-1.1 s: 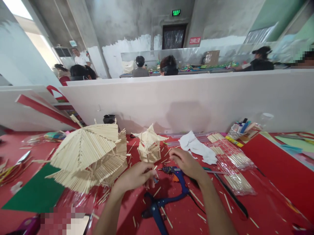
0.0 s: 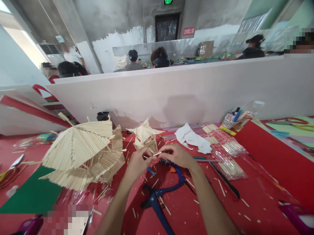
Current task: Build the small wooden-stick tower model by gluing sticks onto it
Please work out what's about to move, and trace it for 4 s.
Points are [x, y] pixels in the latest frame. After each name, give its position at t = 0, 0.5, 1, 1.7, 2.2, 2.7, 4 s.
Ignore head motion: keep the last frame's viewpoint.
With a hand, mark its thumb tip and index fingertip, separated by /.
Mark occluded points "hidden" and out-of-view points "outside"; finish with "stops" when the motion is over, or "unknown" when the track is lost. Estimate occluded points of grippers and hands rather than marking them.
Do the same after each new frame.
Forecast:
short wooden stick: [157, 154] [159, 152] [157, 160] [154, 155] [145, 150] stops
left hand: [155, 156]/[150, 159] [153, 172]/[156, 172] [160, 166]/[155, 175] [153, 161]/[152, 169] [146, 155]/[145, 163] [142, 156]/[143, 163] [143, 152]/[144, 163]
right hand: [160, 155]/[158, 158] [160, 147]/[161, 149] [154, 158]/[157, 160] [153, 153]/[154, 152] [147, 152]/[149, 149] [146, 154]/[144, 151] [146, 154]/[140, 151]

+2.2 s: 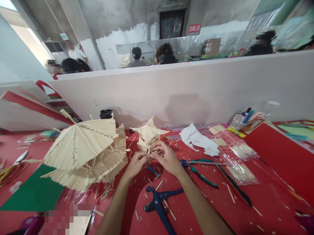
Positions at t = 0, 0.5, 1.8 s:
right hand: [152, 153]/[154, 149] [150, 154]/[148, 151] [150, 155]/[143, 151]

